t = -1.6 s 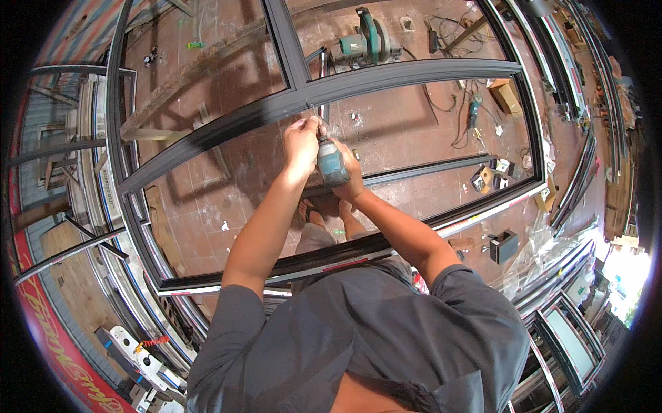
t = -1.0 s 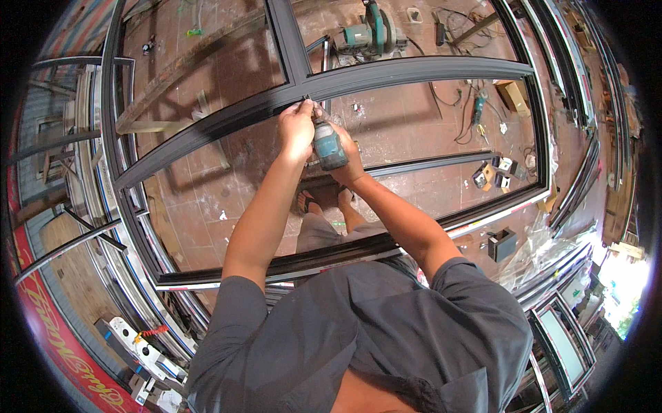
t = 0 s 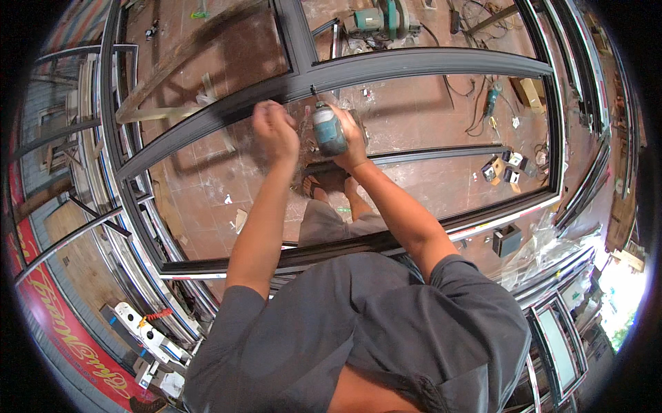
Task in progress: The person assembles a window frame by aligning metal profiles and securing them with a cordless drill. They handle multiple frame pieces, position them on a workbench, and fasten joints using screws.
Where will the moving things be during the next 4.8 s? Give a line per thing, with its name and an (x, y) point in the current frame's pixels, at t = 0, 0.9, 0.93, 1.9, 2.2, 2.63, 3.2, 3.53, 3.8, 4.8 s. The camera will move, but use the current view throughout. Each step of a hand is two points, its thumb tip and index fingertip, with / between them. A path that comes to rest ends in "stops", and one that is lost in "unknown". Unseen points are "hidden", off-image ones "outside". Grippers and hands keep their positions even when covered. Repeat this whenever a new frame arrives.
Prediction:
teal cordless drill: (328, 130) (328, 130) (330, 131) (327, 129) (326, 128) (326, 128) (333, 151) (332, 188) (324, 197) (321, 160)
left hand: (270, 101)/(282, 106) (306, 45)/(279, 54) (306, 45)/(279, 54) (305, 46)/(277, 55) (304, 46)/(277, 54) (304, 46)/(276, 54) (249, 63)/(255, 76) (274, 147)/(280, 144) (276, 148)/(283, 146) (304, 105)/(314, 108)
right hand: (321, 140)/(326, 104) (325, 133)/(325, 105) (325, 133)/(325, 105) (323, 128)/(324, 102) (324, 128)/(325, 101) (322, 128)/(323, 102) (327, 154)/(329, 127) (319, 202)/(323, 166) (317, 212)/(313, 177) (317, 173)/(323, 139)

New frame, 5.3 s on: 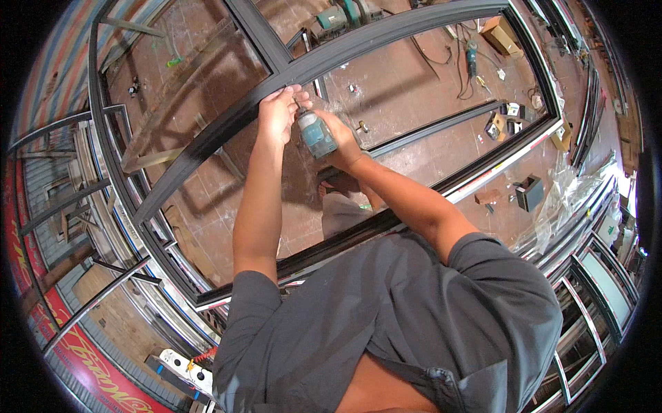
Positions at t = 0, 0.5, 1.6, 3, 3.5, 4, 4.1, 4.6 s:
teal cordless drill: (316, 133) (311, 124) (308, 122) (313, 120) (314, 119) (313, 119) (313, 119) (307, 121)
left hand: (291, 88)/(300, 89) (287, 87)/(298, 88) (282, 86)/(289, 93) (284, 47)/(271, 58) (285, 46)/(271, 58) (284, 46)/(269, 58) (284, 46)/(269, 59) (277, 47)/(263, 59)
right hand: (314, 144)/(314, 111) (307, 133)/(308, 103) (306, 126)/(307, 100) (309, 121)/(306, 97) stops

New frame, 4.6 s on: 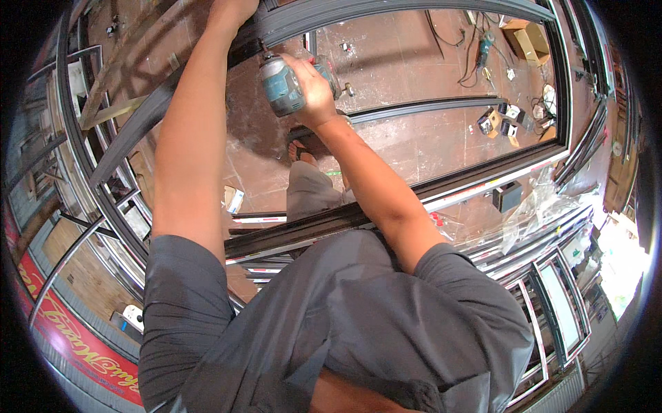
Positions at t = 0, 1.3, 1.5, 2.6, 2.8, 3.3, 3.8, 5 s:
teal cordless drill: (283, 85) (296, 81) (298, 78) (290, 90) (283, 89) (285, 85) (288, 82) (379, 190)
right hand: (285, 84)/(285, 57) (287, 82)/(292, 53) (293, 78)/(295, 51) (286, 91)/(286, 59) (281, 95)/(280, 61) (282, 87)/(286, 56) (278, 84)/(282, 56) (347, 184)/(360, 155)

